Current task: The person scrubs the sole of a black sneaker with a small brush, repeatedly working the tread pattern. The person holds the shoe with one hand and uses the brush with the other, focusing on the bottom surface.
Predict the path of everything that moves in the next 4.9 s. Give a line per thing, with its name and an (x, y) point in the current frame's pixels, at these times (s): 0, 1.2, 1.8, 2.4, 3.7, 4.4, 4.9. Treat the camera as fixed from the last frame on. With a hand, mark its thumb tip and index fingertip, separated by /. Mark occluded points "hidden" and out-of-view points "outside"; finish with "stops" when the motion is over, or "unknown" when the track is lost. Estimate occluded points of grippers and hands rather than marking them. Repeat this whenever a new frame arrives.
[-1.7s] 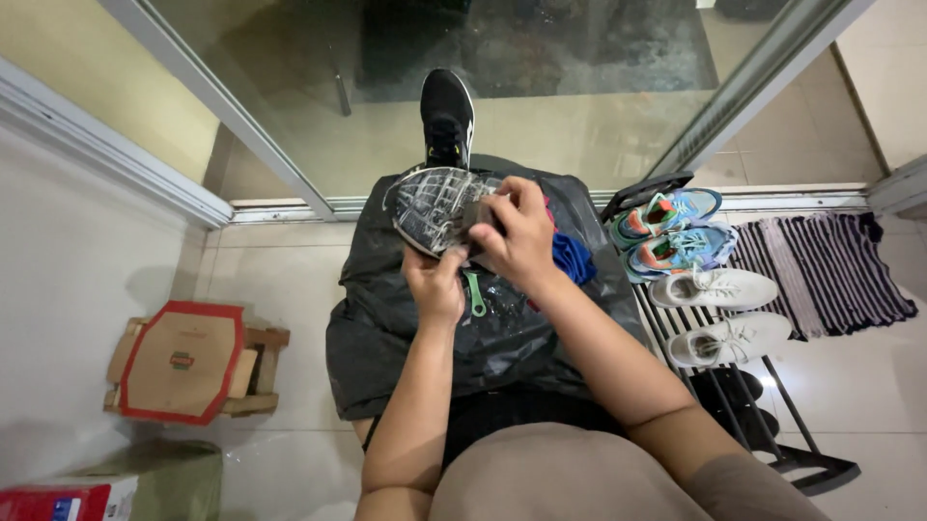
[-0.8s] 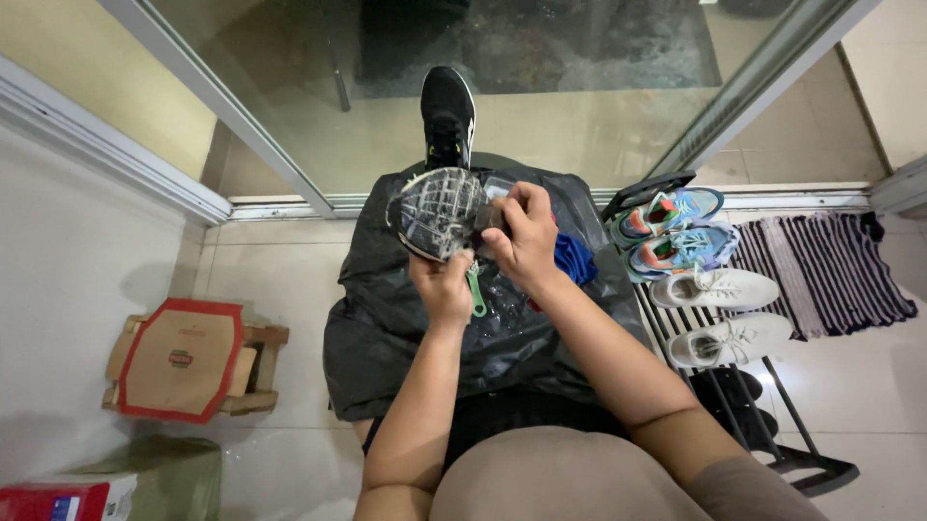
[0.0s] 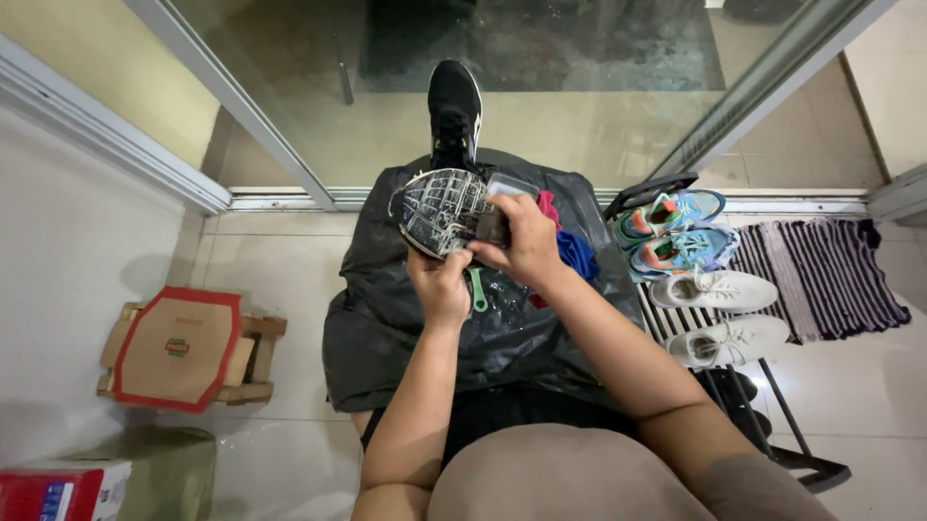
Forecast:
black sneaker with soapy sole: (455, 214) (453, 220) (452, 217) (448, 217) (437, 219) (441, 215) (434, 205)
small dark scrubbing brush: (494, 226) (484, 218) (470, 219) (476, 213) (485, 222) (503, 205) (457, 229)
left hand: (466, 253)/(440, 222) (471, 259)/(447, 229) (473, 251)/(450, 223) (467, 254)/(444, 229) (447, 242)/(412, 231) (440, 255)/(411, 242) (434, 240)/(403, 234)
right hand: (469, 246)/(492, 197) (481, 231)/(486, 203) (467, 231)/(470, 201) (475, 225)/(477, 199) (476, 230)/(483, 204) (494, 216)/(507, 189) (448, 246)/(457, 211)

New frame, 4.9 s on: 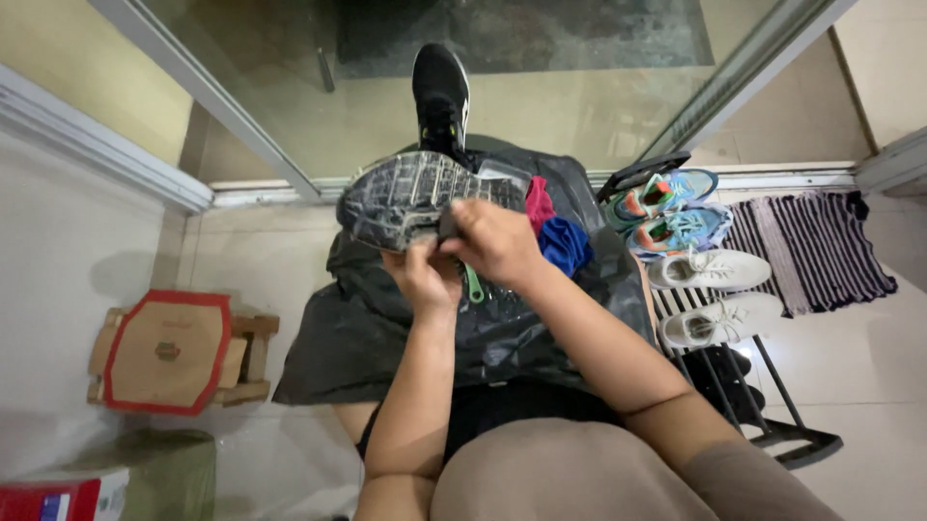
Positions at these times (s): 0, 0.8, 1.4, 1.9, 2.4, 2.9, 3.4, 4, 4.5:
black sneaker with soapy sole: (427, 200) (423, 195) (421, 199) (412, 202) (412, 215) (412, 226) (412, 227) (409, 233) (406, 232)
small dark scrubbing brush: (452, 226) (489, 179) (482, 164) (488, 183) (534, 196) (533, 208) (534, 213) (493, 215) (462, 228)
left hand: (428, 237)/(397, 231) (415, 240)/(390, 226) (422, 239)/(396, 227) (399, 239)/(375, 227) (372, 252)/(366, 247) (400, 246)/(395, 232) (418, 241)/(395, 237) (434, 234)/(402, 229) (441, 240)/(409, 231)
right hand: (443, 243)/(451, 207) (481, 183)/(496, 164) (476, 168)/(490, 151) (481, 191)/(494, 172) (548, 178)/(550, 168) (523, 201)/(531, 185) (518, 211)/(527, 183) (479, 219)/(493, 184) (447, 242)/(459, 197)

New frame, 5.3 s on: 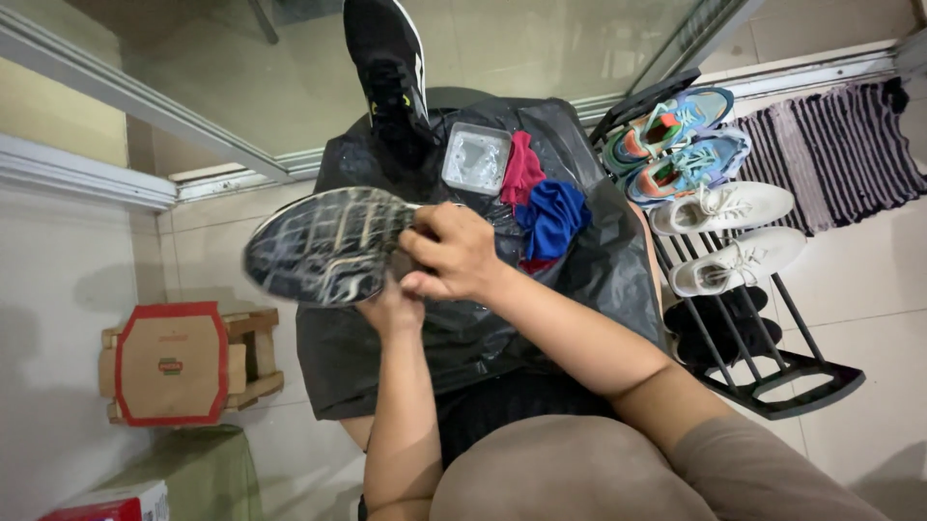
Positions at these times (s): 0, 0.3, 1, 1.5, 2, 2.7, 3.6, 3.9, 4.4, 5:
black sneaker with soapy sole: (362, 246) (365, 247) (353, 237) (341, 235) (343, 239) (342, 256) (371, 255) stops
small dark scrubbing brush: (413, 243) (401, 256) (394, 239) (385, 206) (368, 229) (383, 264) (389, 283) (381, 289) (385, 287) (380, 297)
left hand: (402, 256)/(360, 243) (410, 256)/(380, 242) (393, 250)/(378, 245) (382, 246)/(355, 237) (383, 250)/(350, 239) (393, 274)/(360, 260) (418, 270)/(382, 253) (419, 265)/(385, 249) (413, 269)/(382, 254) (420, 262)/(393, 248)
right hand: (400, 286)/(402, 243) (391, 289)/(391, 246) (388, 270)/(386, 235) (382, 227)/(381, 199) (367, 256)/(361, 232) (386, 298)/(375, 264) (403, 307)/(381, 273) (396, 310)/(379, 270) (394, 314)/(384, 267) (397, 326)/(381, 273)

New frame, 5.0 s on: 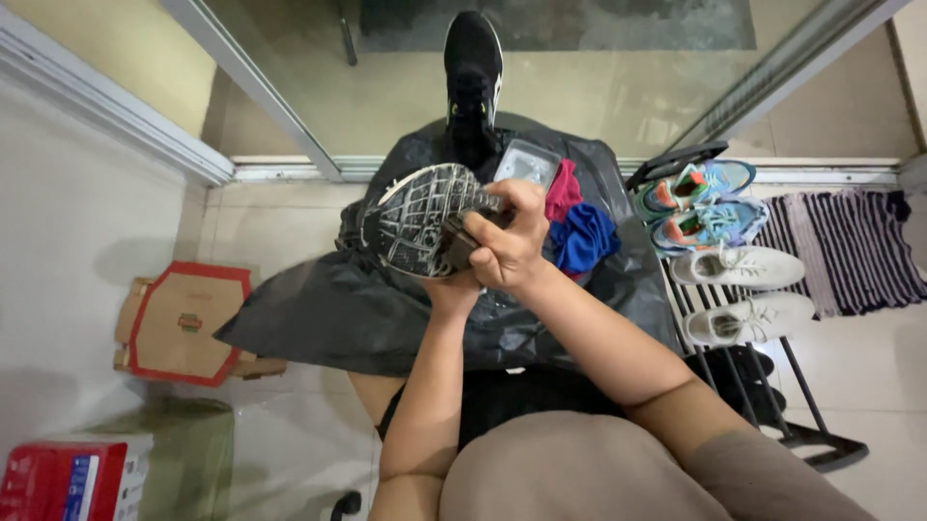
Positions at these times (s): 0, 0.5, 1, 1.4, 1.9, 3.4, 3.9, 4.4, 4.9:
black sneaker with soapy sole: (437, 221) (441, 222) (440, 215) (436, 214) (432, 202) (444, 201) (438, 196) (442, 201) (453, 208)
small dark scrubbing brush: (462, 240) (484, 227) (465, 238) (467, 197) (458, 207) (481, 173) (479, 181) (475, 195) (499, 170)
left hand: (478, 242)/(457, 226) (479, 244)/(458, 229) (483, 238)/(465, 226) (473, 240)/(451, 216) (481, 231)/(466, 211) (477, 232)/(455, 205) (473, 228)/(445, 194) (472, 237)/(461, 213) (480, 241)/(463, 215)
right hand: (476, 262)/(463, 225) (499, 246)/(480, 214) (474, 263)/(456, 227) (483, 210)/(473, 185) (450, 245)/(442, 220) (498, 161)/(483, 154) (493, 173)/(490, 166) (477, 194)/(481, 192) (500, 158)/(502, 160)

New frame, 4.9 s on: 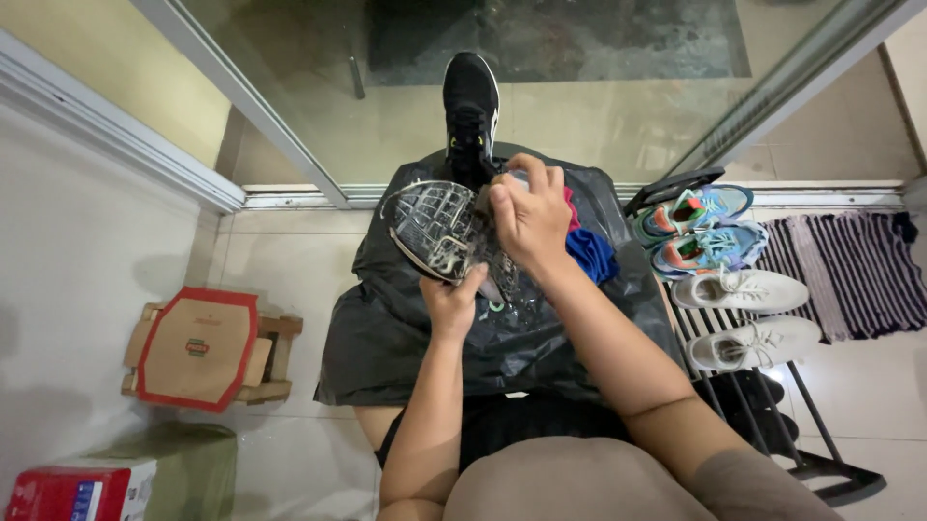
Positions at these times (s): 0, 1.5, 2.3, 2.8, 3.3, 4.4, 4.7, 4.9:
black sneaker with soapy sole: (452, 236) (450, 239) (443, 231) (446, 230) (441, 227) (442, 228) (440, 228) (432, 226)
small dark scrubbing brush: (494, 200) (509, 218) (475, 235) (488, 210) (475, 220) (486, 208) (487, 195) (473, 208)
right hand: (495, 189)/(497, 190) (497, 223)/(505, 190) (468, 250)/(473, 213) (484, 217)/(487, 179) (473, 230)/(478, 194) (479, 217)/(484, 178) (480, 205)/(485, 164) (471, 212)/(475, 174)

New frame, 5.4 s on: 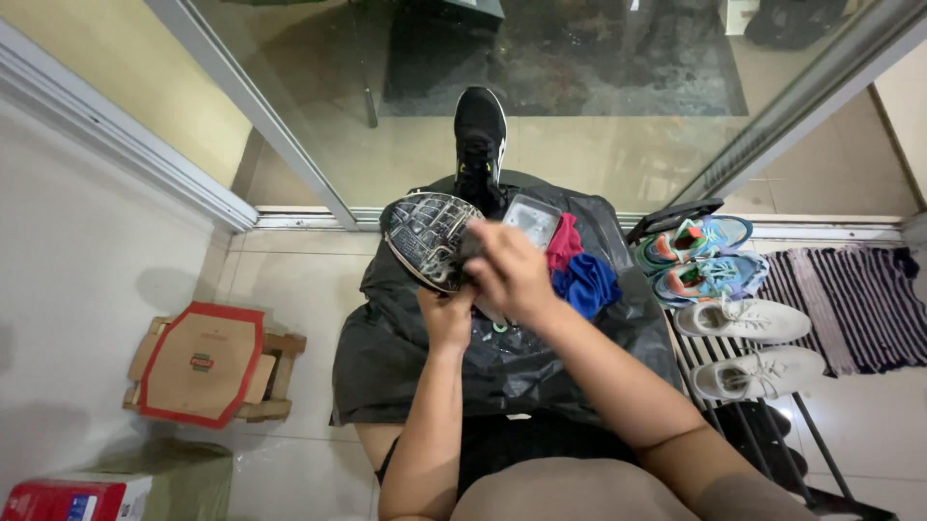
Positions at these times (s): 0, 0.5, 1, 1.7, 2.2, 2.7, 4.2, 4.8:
black sneaker with soapy sole: (442, 243) (455, 249) (450, 242) (450, 246) (469, 257) (461, 251) (470, 246) (477, 240)
small dark scrubbing brush: (472, 249) (494, 221) (466, 255) (461, 254) (496, 209) (473, 242) (480, 238) (511, 225)
left hand: (473, 283)/(468, 264) (482, 286)/(471, 265) (482, 278)/(484, 275) (482, 288)/(480, 269) (488, 297)/(485, 275) (489, 292)/(491, 282) (491, 269)/(486, 274) (489, 283)/(487, 270)
right hand: (467, 260)/(469, 224) (487, 226)/(494, 191) (460, 269)/(463, 233) (446, 271)/(451, 231) (491, 217)/(497, 178) (467, 250)/(474, 213) (468, 257)/(475, 216) (501, 236)/(516, 202)

